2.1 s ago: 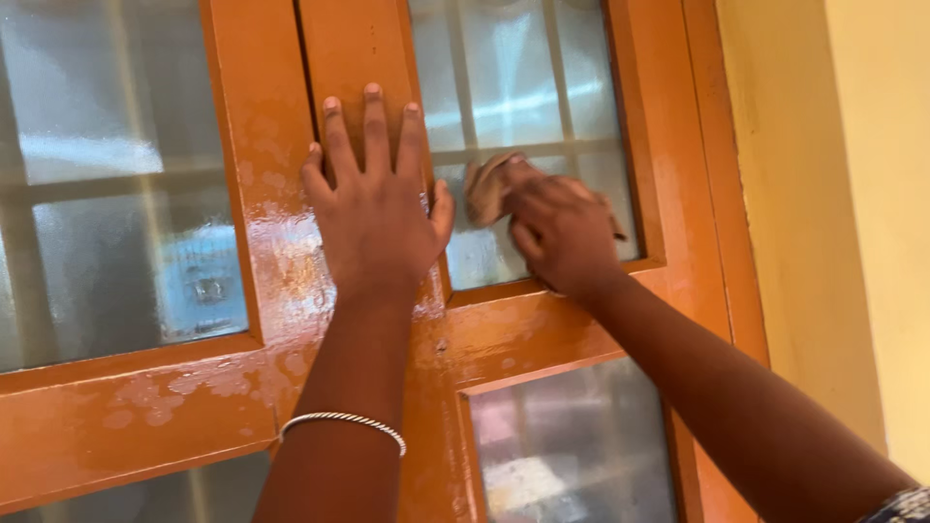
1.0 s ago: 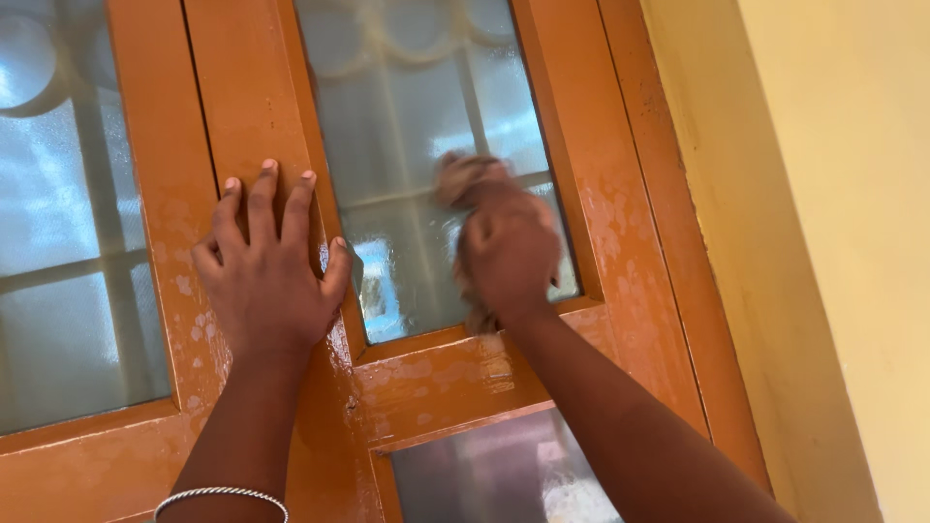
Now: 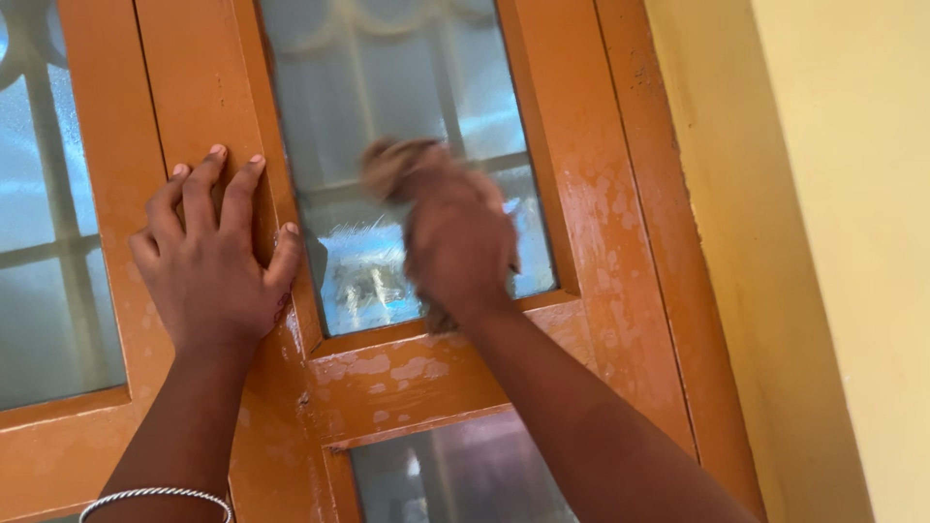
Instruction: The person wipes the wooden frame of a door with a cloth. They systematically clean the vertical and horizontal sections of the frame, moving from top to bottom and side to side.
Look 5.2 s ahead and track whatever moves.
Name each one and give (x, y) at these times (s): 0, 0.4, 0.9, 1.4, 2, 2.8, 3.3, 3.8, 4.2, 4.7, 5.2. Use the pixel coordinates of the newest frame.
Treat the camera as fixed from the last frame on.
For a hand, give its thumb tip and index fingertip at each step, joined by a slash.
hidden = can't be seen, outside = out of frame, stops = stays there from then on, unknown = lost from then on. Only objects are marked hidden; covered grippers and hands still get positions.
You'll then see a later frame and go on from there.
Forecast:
brown cleaning cloth: (398, 170) (356, 194) (422, 153) (473, 140) (430, 146) (537, 66) (553, 119) (592, 205) (409, 293) (456, 294) (580, 153)
left hand: (286, 228)/(253, 173) (287, 227)/(251, 166) (284, 229)/(244, 165) (282, 225)/(243, 164) (283, 228)/(244, 169) (282, 230)/(247, 180) (277, 233)/(247, 184) (279, 232)/(243, 185) (273, 239)/(245, 184) (272, 244)/(246, 198) (267, 245)/(245, 201)
right hand: (425, 235)/(417, 199) (397, 217)/(373, 211) (426, 189)/(427, 156) (479, 172)/(478, 149) (451, 167)/(440, 166) (543, 113)/(545, 88) (578, 155)/(571, 134) (593, 246)/(589, 218) (426, 331)/(425, 306) (480, 337)/(480, 322) (597, 202)/(593, 174)

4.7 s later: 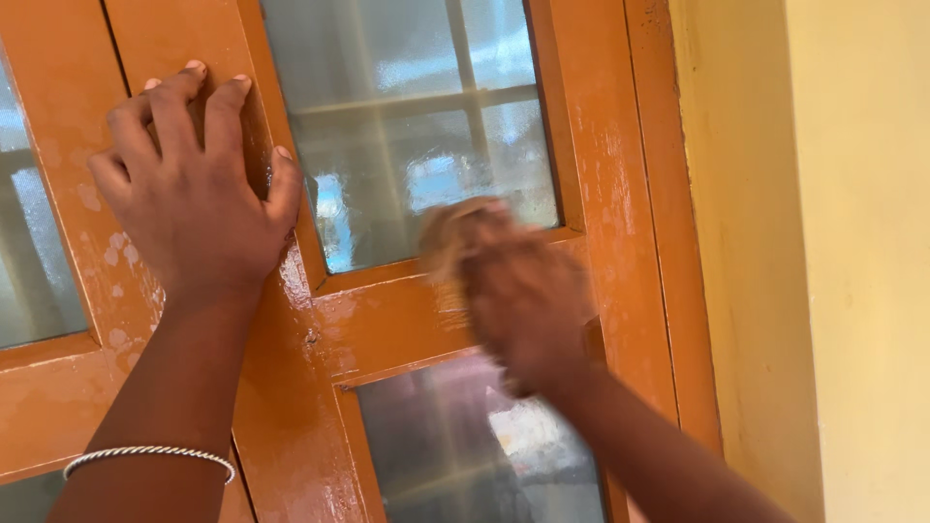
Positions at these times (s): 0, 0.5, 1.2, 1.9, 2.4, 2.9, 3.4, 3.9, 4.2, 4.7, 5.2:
brown cleaning cloth: (452, 237) (588, 95) (545, 237) (617, 176) (623, 248) (621, 266) (358, 300) (415, 298) (603, 265) (611, 276) (592, 300)
left hand: (260, 173)/(230, 117) (253, 174)/(229, 120) (244, 176)/(224, 130) (241, 179)/(220, 137) (240, 184)/(221, 140) (299, 199)/(216, 108) (283, 213)/(245, 132) (296, 235)/(251, 132) (307, 235)/(250, 134) (305, 233)/(247, 148) (349, 374)/(291, 321)
right hand: (478, 279)/(474, 264) (600, 145)/(597, 118) (539, 281)/(543, 253) (622, 224)/(620, 215) (640, 292)/(634, 250) (625, 303)/(628, 278) (375, 346)/(379, 308) (458, 332)/(447, 323) (609, 315)/(618, 268) (621, 325)/(637, 268) (617, 343)/(613, 306)

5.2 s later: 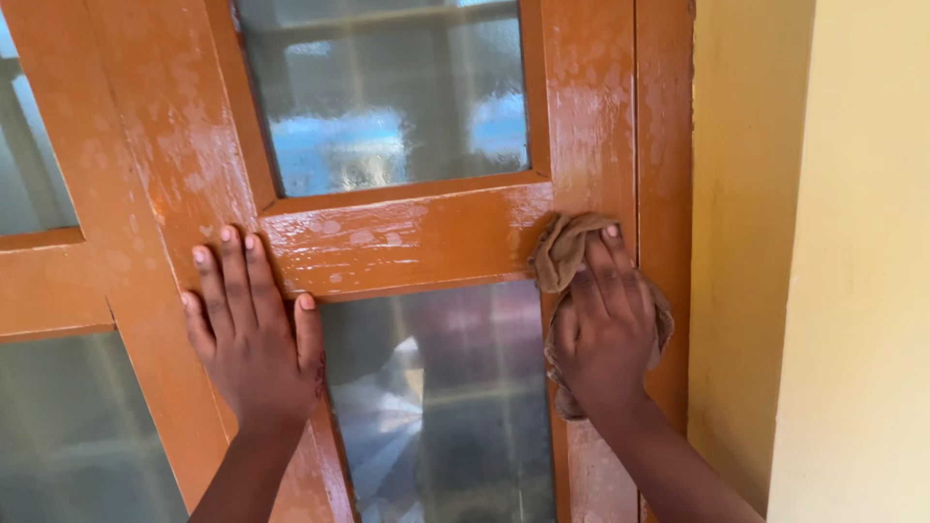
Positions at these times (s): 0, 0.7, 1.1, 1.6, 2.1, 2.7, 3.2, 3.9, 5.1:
brown cleaning cloth: (565, 253) (595, 230) (603, 246) (438, 210) (254, 229) (92, 111) (84, 116) (62, 240) (90, 274)
left hand: (299, 294)/(247, 238) (313, 308)/(253, 243) (313, 311)/(253, 243) (305, 312)/(255, 244) (74, 253)/(40, 200) (29, 276)/(6, 223) (35, 278)/(5, 224) (88, 279)/(34, 224) (27, 267)/(40, 225)
right hand: (585, 300)/(587, 261) (607, 287)/(607, 250) (603, 298)/(608, 269) (453, 262)/(453, 226) (287, 266)/(273, 236) (146, 165)/(110, 111) (128, 171)/(114, 145) (117, 259)/(107, 239) (132, 302)/(116, 273)

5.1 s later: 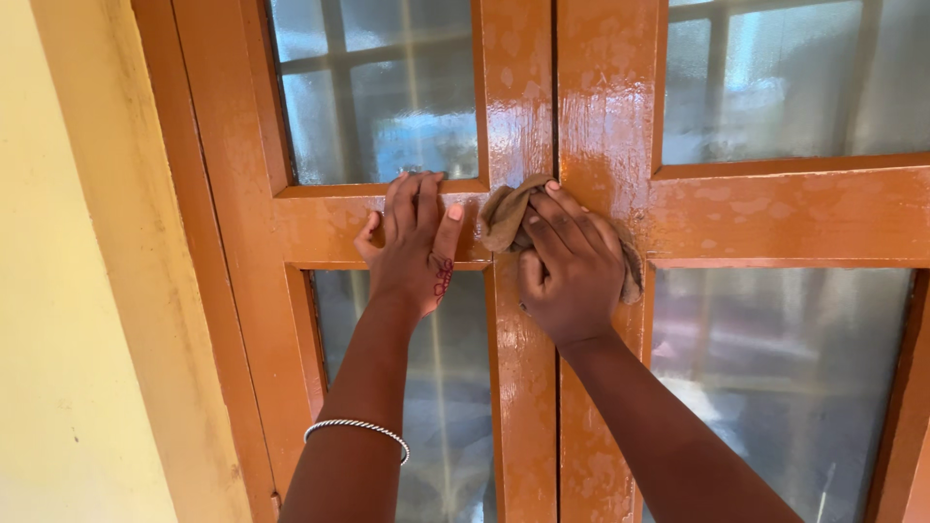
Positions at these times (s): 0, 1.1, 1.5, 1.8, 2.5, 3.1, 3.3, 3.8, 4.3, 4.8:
brown cleaning cloth: (510, 218) (484, 225) (491, 182) (349, 180) (254, 190) (216, 100) (199, 165) (233, 236) (175, 172) (238, 203)
left hand: (453, 209)/(438, 177) (302, 315)/(261, 182) (295, 319)/(260, 184) (286, 322)/(258, 184) (294, 322)/(274, 204) (236, 246)/(186, 186) (201, 240)/(176, 194) (167, 253)/(159, 204) (151, 257)/(163, 211) (135, 257)/(160, 210)
right hand: (540, 245)/(530, 219) (504, 258)/(505, 233) (491, 225)/(503, 194) (356, 214)/(366, 181) (262, 223)/(270, 195) (241, 130)/(234, 92) (225, 184)/(225, 154) (255, 258)/(249, 241) (192, 180)/(177, 155) (246, 220)/(239, 196)

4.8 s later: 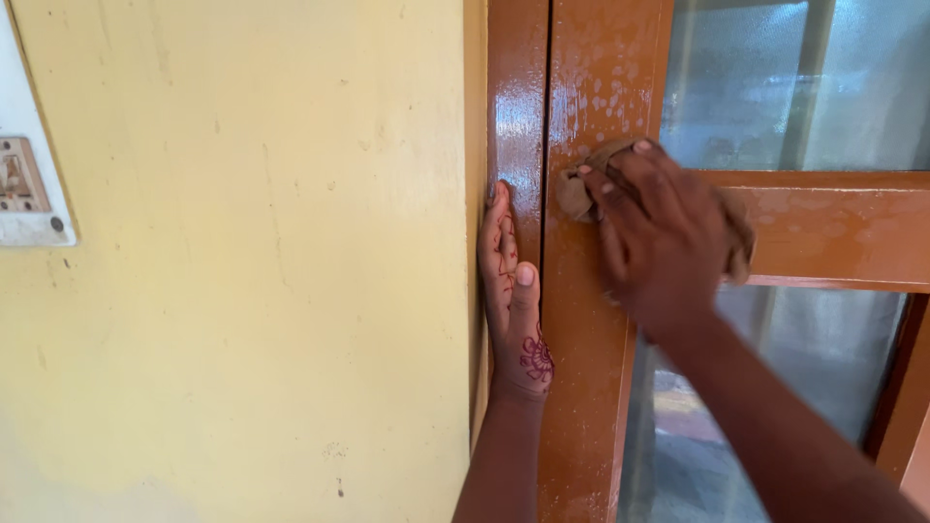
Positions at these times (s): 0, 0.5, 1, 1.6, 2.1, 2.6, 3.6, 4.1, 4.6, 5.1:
brown cleaning cloth: (584, 189) (612, 218) (587, 279) (614, 324) (651, 342) (701, 361) outside outside outside outside
left hand: (529, 263)/(501, 195) (527, 265)/(519, 202) (520, 269)/(530, 215) (583, 280)/(582, 247) (626, 343)/(614, 266) (624, 326)/(603, 262) (825, 410)/(745, 317) (824, 417)/(746, 324) outside/(875, 348) outside/(927, 356)
right hand: (598, 212)/(586, 179) (632, 239)/(625, 205) (597, 308)/(586, 274) (625, 354)/(620, 318) (684, 369)/(673, 343) (739, 376)/(717, 348) outside outside outside outside

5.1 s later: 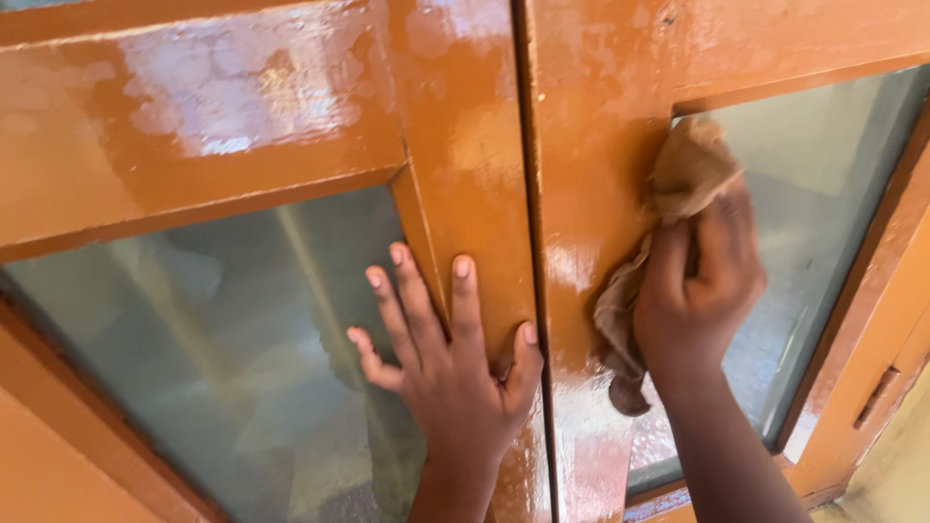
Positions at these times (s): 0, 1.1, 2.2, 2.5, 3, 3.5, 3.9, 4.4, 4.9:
brown cleaning cloth: (689, 177) (792, 140) (747, 189) (836, 135) (803, 144) outside outside (898, 130) (835, 176)
left hand: (516, 320)/(458, 257) (510, 323)/(462, 262) (506, 328)/(447, 276) (637, 238)/(590, 161) (671, 183)/(639, 109) (666, 187)/(634, 114) (669, 186)/(632, 119) (683, 183)/(644, 116) (639, 253)/(615, 179)
right hand: (684, 218)/(674, 187) (793, 171)/(794, 118) (756, 231)/(757, 191) (841, 181)/(850, 121) (847, 159)/(835, 110) outside outside outside (839, 208)/(866, 142)

